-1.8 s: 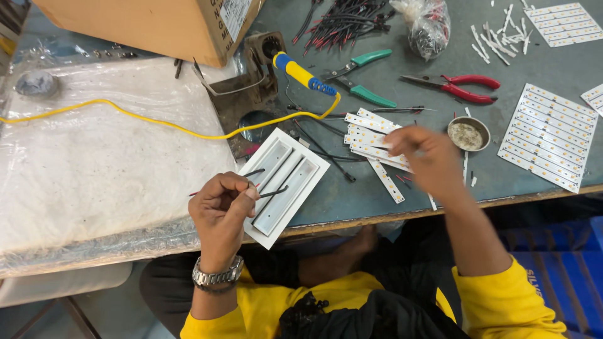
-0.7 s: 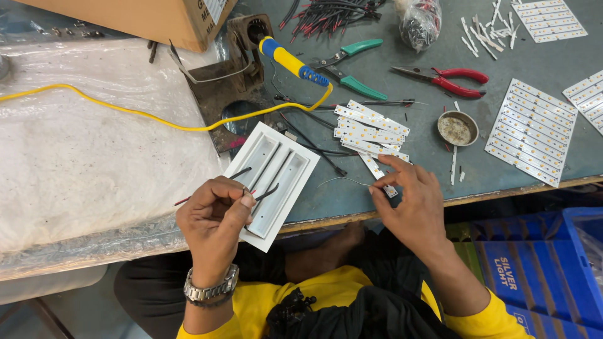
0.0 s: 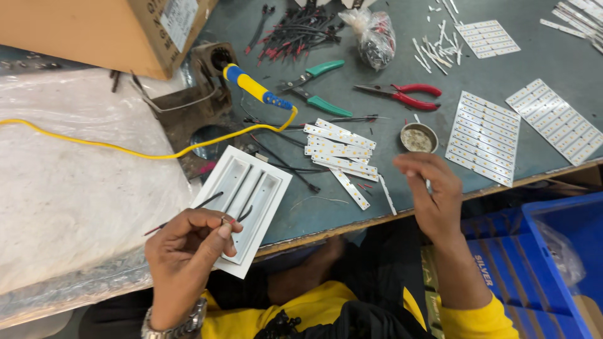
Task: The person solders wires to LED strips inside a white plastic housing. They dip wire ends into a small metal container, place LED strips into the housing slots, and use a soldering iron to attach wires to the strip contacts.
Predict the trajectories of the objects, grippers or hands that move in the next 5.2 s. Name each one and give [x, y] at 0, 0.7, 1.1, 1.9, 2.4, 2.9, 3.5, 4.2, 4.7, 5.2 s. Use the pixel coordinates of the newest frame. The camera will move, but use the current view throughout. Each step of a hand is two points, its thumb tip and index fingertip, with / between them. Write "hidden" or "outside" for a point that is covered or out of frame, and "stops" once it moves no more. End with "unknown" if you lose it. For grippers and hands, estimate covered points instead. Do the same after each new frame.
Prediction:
white plastic housing with wires: [238, 209] [241, 210] [246, 200] [246, 196] [235, 195] [232, 195] [203, 192] stops
white LED strip: [345, 166] [346, 165] [365, 129] [324, 197] [311, 209] [273, 198] [257, 199] [248, 195] stops
left hand: [224, 228]/[223, 224] [217, 232]/[218, 227] [232, 220]/[230, 217] [235, 219]/[234, 215] [203, 190]/[203, 189] [218, 197]/[217, 192] [223, 222]/[219, 219] [236, 227]/[233, 217] [224, 214]/[222, 202] [230, 194]/[222, 190]
right hand: [403, 172]/[394, 163] [367, 176]/[364, 153] [385, 157]/[386, 118] [327, 178]/[327, 143] [319, 166]/[313, 142] [297, 163]/[294, 152] [280, 179]/[277, 163] [270, 178]/[266, 162] [267, 179]/[263, 166] [263, 180]/[260, 167]

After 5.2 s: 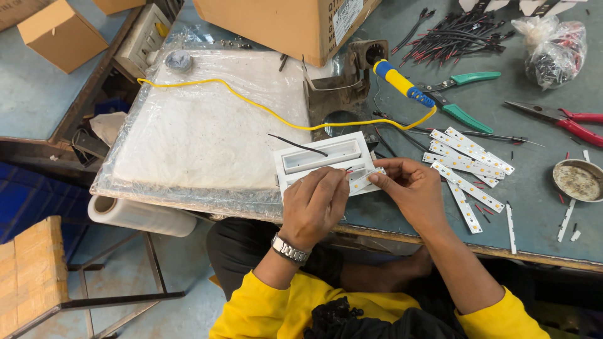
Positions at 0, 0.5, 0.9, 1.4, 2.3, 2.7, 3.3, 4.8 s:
white LED strip: [358, 183] [357, 186] [358, 190] [346, 178] [350, 185] [348, 189] [352, 188] [352, 186]
left hand: [344, 178]/[340, 172] [333, 204]/[331, 197] [332, 208]/[332, 198] [328, 204]/[325, 198] [332, 207]/[332, 197] [331, 205]/[331, 196] [335, 208]/[335, 200] [331, 190]/[331, 185]
right hand: [372, 177]/[373, 164] [374, 177]/[375, 166] [374, 182]/[376, 171] [361, 168]/[363, 154] [361, 180]/[366, 167] [360, 186]/[365, 172] [362, 186]/[369, 173] [370, 179]/[367, 165]

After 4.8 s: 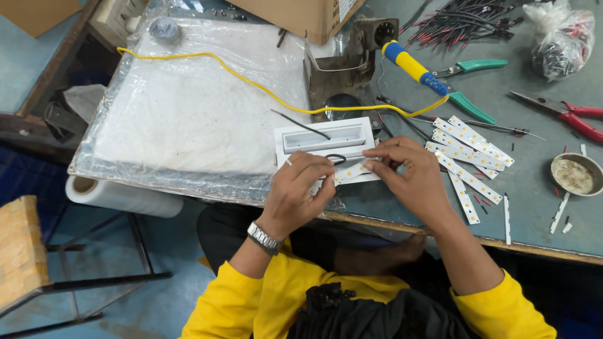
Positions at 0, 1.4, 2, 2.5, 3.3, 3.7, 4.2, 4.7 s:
white plastic housing with wires: [326, 153] [355, 178] [364, 172] stops
white LED strip: [351, 172] [371, 180] [372, 191] [373, 192] [369, 196] stops
left hand: [331, 176]/[331, 171] [351, 168]/[352, 161] [351, 199]/[349, 191] [349, 211]/[351, 202] [349, 212]/[352, 203] [348, 213]/[349, 204] [351, 206]/[350, 202] [352, 211]/[351, 204]
right hand: [369, 166]/[367, 151] [399, 175]/[401, 161] [394, 183]/[395, 172] [391, 191]/[394, 177] [385, 196]/[388, 183] stops

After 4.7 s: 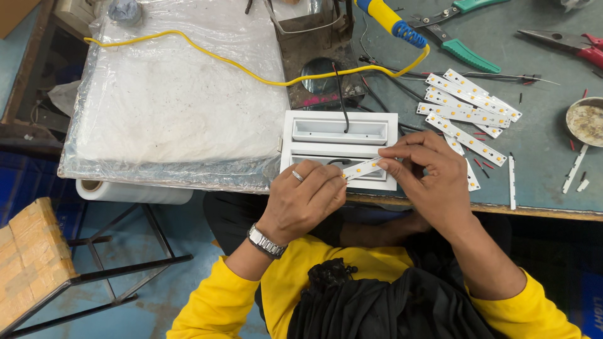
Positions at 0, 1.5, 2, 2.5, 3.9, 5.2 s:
white LED strip: [363, 169] [364, 156] [414, 188] [381, 176] [386, 166] [392, 152]
left hand: [343, 185]/[341, 178] [338, 170]/[337, 166] [375, 212]/[378, 199] [353, 190]/[351, 184] [358, 179]/[354, 177] [368, 161]/[361, 159]
right hand: [381, 164]/[384, 149] [384, 162]/[386, 144] [438, 196]/[441, 176] [401, 182]/[404, 159] [397, 108]/[405, 59] [485, 25]/[493, 35]

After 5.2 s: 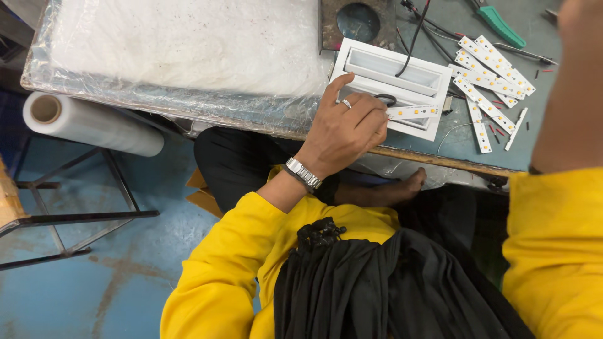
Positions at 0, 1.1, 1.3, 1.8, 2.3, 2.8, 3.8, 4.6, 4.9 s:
white LED strip: [412, 113] [404, 121] [404, 120] [404, 121] [405, 120] [406, 120] [406, 120] [400, 121] [401, 121]
yellow and blue soldering iron: hidden outside outside outside outside outside [561, 120] [563, 147] [560, 148]
left hand: [385, 120]/[379, 118] [374, 126]/[374, 126] [375, 125]/[374, 126] [375, 126]/[373, 127] [375, 127]/[374, 125] [379, 131]/[375, 126] [376, 132]/[372, 127] [369, 133]/[370, 125] [370, 133]/[370, 125]
right hand: [512, 5]/[515, 16] [562, 137]/[562, 140] [558, 140]/[557, 142] [551, 143]/[550, 145] outside [571, 97]/[580, 102] [510, 118]/[509, 116] [496, 138]/[515, 151] [487, 137]/[488, 135]

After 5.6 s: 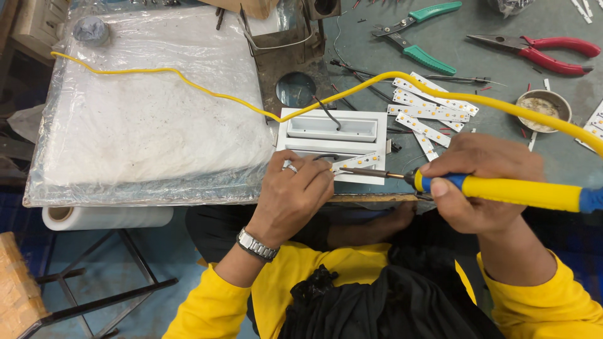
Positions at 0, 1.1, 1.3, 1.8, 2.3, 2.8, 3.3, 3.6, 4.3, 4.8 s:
white LED strip: [356, 164] [361, 163] [361, 163] [361, 164] [361, 164] [361, 163] [368, 161] [370, 160] [399, 141] [415, 142]
yellow and blue soldering iron: [481, 187] [476, 181] [471, 183] [466, 182] [476, 180] [526, 97] [454, 16] outside [369, 30] [369, 30]
left hand: [331, 180]/[327, 176] [335, 183]/[330, 178] [334, 183]/[330, 177] [333, 183]/[329, 177] [333, 183]/[329, 177] [336, 181]/[331, 178] [343, 175]/[338, 172] [345, 174]/[338, 172] [364, 168]/[359, 161] [412, 172]/[407, 160]
right hand: [433, 173]/[440, 171] [443, 170]/[449, 160] [435, 173]/[446, 166] [429, 172]/[435, 163] [444, 170]/[448, 161] [520, 96]/[499, 89] outside outside [419, 166]/[443, 135] [409, 177]/[423, 138]

